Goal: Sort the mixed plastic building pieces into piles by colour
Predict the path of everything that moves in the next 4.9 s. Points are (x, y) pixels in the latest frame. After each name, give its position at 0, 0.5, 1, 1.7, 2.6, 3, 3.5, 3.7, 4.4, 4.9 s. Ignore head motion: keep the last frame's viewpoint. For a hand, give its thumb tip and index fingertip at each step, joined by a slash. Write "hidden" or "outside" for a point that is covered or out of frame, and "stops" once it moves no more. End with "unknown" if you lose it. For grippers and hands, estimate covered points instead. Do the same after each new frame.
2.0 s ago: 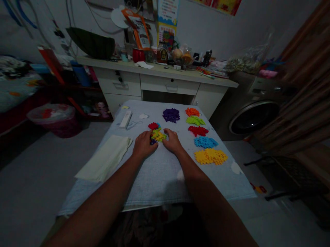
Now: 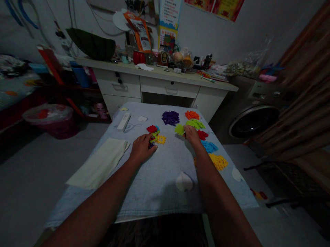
lime green building piece: (179, 130) (187, 126) (193, 123) hidden hidden hidden hidden hidden hidden hidden
yellow building piece: (161, 139) (161, 139) (161, 139) (161, 139) (161, 139) (155, 158) (156, 161) (157, 161) (158, 160) (162, 155)
left hand: (156, 146)/(153, 136) (155, 147)/(153, 137) (154, 150)/(153, 139) (151, 154)/(150, 142) (151, 160)/(149, 147) (150, 162)/(148, 148) stops

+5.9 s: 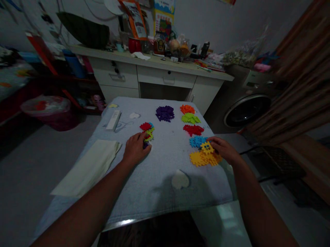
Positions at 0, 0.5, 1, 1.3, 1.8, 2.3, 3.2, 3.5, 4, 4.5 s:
yellow building piece: (207, 148) (215, 153) (215, 155) hidden hidden hidden hidden hidden hidden hidden
lime green building piece: (150, 136) (148, 136) (148, 136) (149, 138) (148, 137) (148, 138) (150, 137) (151, 133) (154, 133) (162, 129)
left hand: (149, 145)/(147, 133) (150, 145)/(146, 133) (149, 142)/(146, 134) (144, 139)/(145, 134) (137, 138)/(140, 133) (140, 139)/(141, 133) (142, 138)/(143, 133) (143, 138)/(143, 134) stops
right hand: (209, 143)/(206, 142) (220, 150)/(216, 148) (223, 151)/(217, 148) (190, 145)/(185, 143) (151, 141)/(148, 134) (151, 144)/(148, 136) (152, 142)/(150, 134) (155, 135)/(153, 134) (159, 131)/(157, 133) (166, 128)/(166, 125)

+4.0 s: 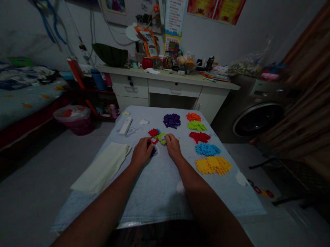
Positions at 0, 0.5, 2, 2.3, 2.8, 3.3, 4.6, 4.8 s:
lime green building piece: (162, 139) (169, 135) hidden hidden hidden hidden hidden hidden
red building piece: (154, 141) (154, 140) (155, 140) (155, 140) (154, 141) (157, 142) (195, 133) (199, 135)
right hand: (167, 136)/(164, 139) (173, 134)/(173, 131) unknown

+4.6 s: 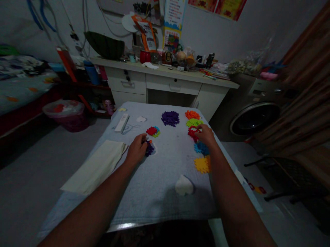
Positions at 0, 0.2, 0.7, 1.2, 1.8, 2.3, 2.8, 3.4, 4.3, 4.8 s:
red building piece: (151, 130) (151, 130) (151, 130) (150, 130) (194, 129) (202, 135) hidden hidden hidden hidden
orange building piece: hidden hidden hidden hidden hidden (150, 140) (150, 141) (149, 144) (148, 146) (147, 151)
left hand: (145, 143)/(147, 136) (145, 143)/(147, 136) (145, 143)/(146, 135) (147, 147)/(146, 133) (149, 153)/(149, 141) (150, 148)/(149, 137) (150, 149)/(148, 136) (146, 150)/(147, 136) (145, 153)/(147, 139) (144, 157)/(146, 144)
right hand: (195, 133)/(195, 129) (201, 135)/(200, 132) (170, 138)/(168, 134) (150, 134)/(152, 128) (193, 131)/(194, 128) (207, 133)/(207, 133) (161, 141)/(158, 137) (155, 146)/(150, 137) (156, 148)/(150, 143) (154, 152)/(149, 147)

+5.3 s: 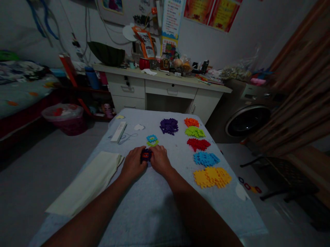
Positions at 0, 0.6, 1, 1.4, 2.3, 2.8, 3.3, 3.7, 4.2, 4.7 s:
orange building piece: (146, 156) (147, 156) (146, 156) (149, 155) (159, 146) (192, 122) (192, 122) hidden hidden hidden
left hand: (143, 161)/(146, 148) (143, 161)/(146, 148) (143, 161)/(146, 148) (145, 163)/(147, 147) (150, 159)/(148, 150) (147, 156)/(147, 149) (146, 156)/(147, 148) stops
right hand: (153, 157)/(148, 151) (153, 157)/(148, 150) (153, 158)/(148, 151) (155, 155)/(150, 149) (167, 145)/(162, 145) (197, 124)/(195, 123) (196, 122)/(194, 121) (193, 123)/(190, 121) (152, 156)/(148, 145) (155, 150)/(152, 148)

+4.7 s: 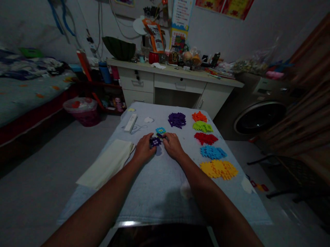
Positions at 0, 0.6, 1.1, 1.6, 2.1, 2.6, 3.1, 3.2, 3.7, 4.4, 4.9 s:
purple building piece: (161, 138) (207, 138) (182, 124) (179, 121) (178, 121) hidden hidden hidden hidden hidden hidden
blue building piece: (160, 130) (160, 130) (160, 130) (160, 130) (160, 130) (160, 130) (161, 131) (162, 130) (164, 130) (215, 148) (211, 150)
right hand: (164, 140)/(161, 138) (212, 137)/(212, 136) (185, 122)/(187, 121) (181, 119)/(183, 117) (179, 123)/(177, 119) (174, 130)/(172, 124) (164, 134)/(163, 132) (165, 134)/(163, 132) (166, 133)/(166, 132) (218, 150)/(216, 149) (213, 146)/(210, 142)

